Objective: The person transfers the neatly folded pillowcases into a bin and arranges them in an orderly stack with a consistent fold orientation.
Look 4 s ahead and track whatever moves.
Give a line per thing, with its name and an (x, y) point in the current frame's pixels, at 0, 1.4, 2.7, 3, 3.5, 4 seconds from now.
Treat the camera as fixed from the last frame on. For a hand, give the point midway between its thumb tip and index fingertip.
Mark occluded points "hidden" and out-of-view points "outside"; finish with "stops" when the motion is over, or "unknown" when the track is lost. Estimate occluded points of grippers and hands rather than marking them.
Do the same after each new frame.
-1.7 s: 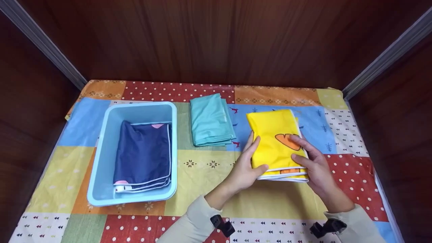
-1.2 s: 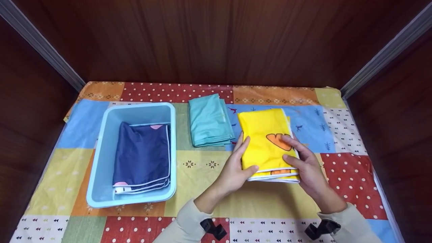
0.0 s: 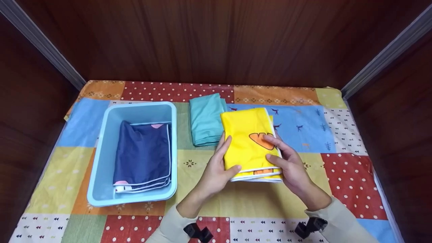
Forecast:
folded yellow pillowcases with carrot print: (250, 144) (229, 142) (207, 140) (200, 140) (188, 141) (179, 142)
left hand: (239, 148) (217, 145) (193, 144) (186, 144) (174, 146) (165, 146)
right hand: (268, 144) (245, 142) (222, 139) (214, 139) (203, 141) (194, 140)

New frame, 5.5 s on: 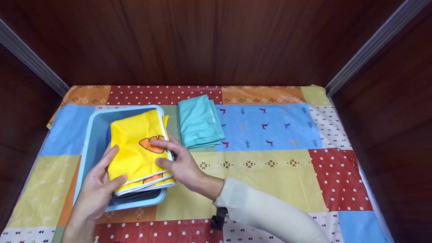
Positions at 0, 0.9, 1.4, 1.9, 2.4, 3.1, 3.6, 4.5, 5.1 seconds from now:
folded yellow pillowcases with carrot print: (139, 152) (129, 153) (125, 153) (123, 153) (135, 162) stops
left hand: (128, 157) (112, 158) (109, 157) (108, 157) (101, 154) (126, 148) (145, 146) (164, 125) (177, 97)
right hand: (156, 148) (144, 151) (140, 151) (139, 151) (151, 139) (156, 141) (165, 139) (185, 124) (205, 105)

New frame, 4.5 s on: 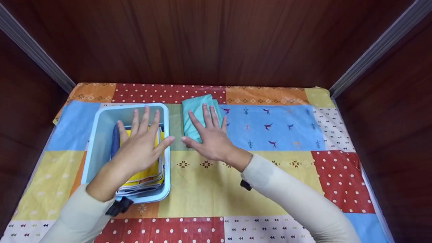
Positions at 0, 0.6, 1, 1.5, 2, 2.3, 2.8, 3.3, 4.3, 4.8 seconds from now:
folded turquoise pillowcases: (204, 120) (204, 120) (204, 120) (204, 120) (204, 120) (204, 120) (204, 120) (203, 121) (205, 128) (207, 130)
left hand: (169, 123) (183, 95) (192, 77) (195, 77) (198, 90) (197, 99) (199, 110) (201, 115) (195, 120) (194, 122)
right hand: (189, 123) (210, 104) (225, 90) (229, 88) (226, 94) (227, 99) (222, 107) (219, 113) (222, 123) (223, 127)

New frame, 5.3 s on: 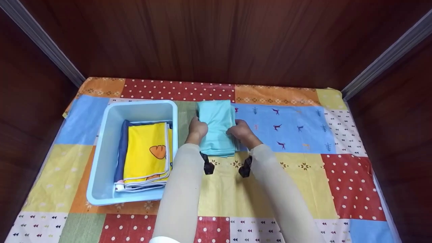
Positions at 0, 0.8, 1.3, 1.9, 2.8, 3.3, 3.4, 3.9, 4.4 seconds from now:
folded turquoise pillowcases: (217, 128) (218, 127) (218, 127) (219, 127) (225, 122) (229, 120) (229, 120) (233, 121) (237, 125)
left hand: (202, 117) (211, 119) (211, 121) (211, 119) (216, 112) (220, 111) (220, 110) (223, 110) (227, 114)
right hand: (233, 126) (231, 120) (230, 124) (231, 123) (237, 116) (241, 113) (241, 113) (245, 114) (250, 118)

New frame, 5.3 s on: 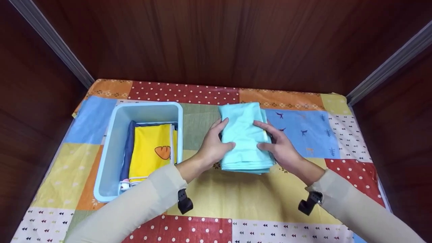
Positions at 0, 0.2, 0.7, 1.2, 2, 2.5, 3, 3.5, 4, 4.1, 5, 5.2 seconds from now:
folded turquoise pillowcases: (244, 138) (245, 140) (246, 145) (242, 145) (228, 146) (220, 146) (210, 145) (202, 146) (194, 146) (192, 146) (176, 147) (173, 147)
left hand: (234, 127) (235, 130) (235, 134) (230, 135) (216, 136) (207, 137) (198, 136) (189, 137) (181, 137) (179, 138) (163, 138) (160, 138)
right hand: (259, 132) (260, 135) (261, 140) (256, 139) (242, 140) (234, 139) (226, 138) (217, 138) (209, 139) (207, 139) (192, 138) (190, 138)

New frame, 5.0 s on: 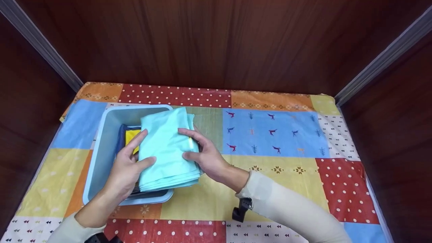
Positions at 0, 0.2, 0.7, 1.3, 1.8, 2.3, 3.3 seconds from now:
folded turquoise pillowcases: (168, 150) (165, 149) (160, 151) (155, 152) (149, 153) (143, 152) (136, 151)
left hand: (154, 141) (151, 141) (146, 141) (141, 142) (134, 143) (129, 142) (122, 141)
right hand: (184, 140) (181, 140) (176, 142) (171, 143) (165, 144) (160, 143) (153, 142)

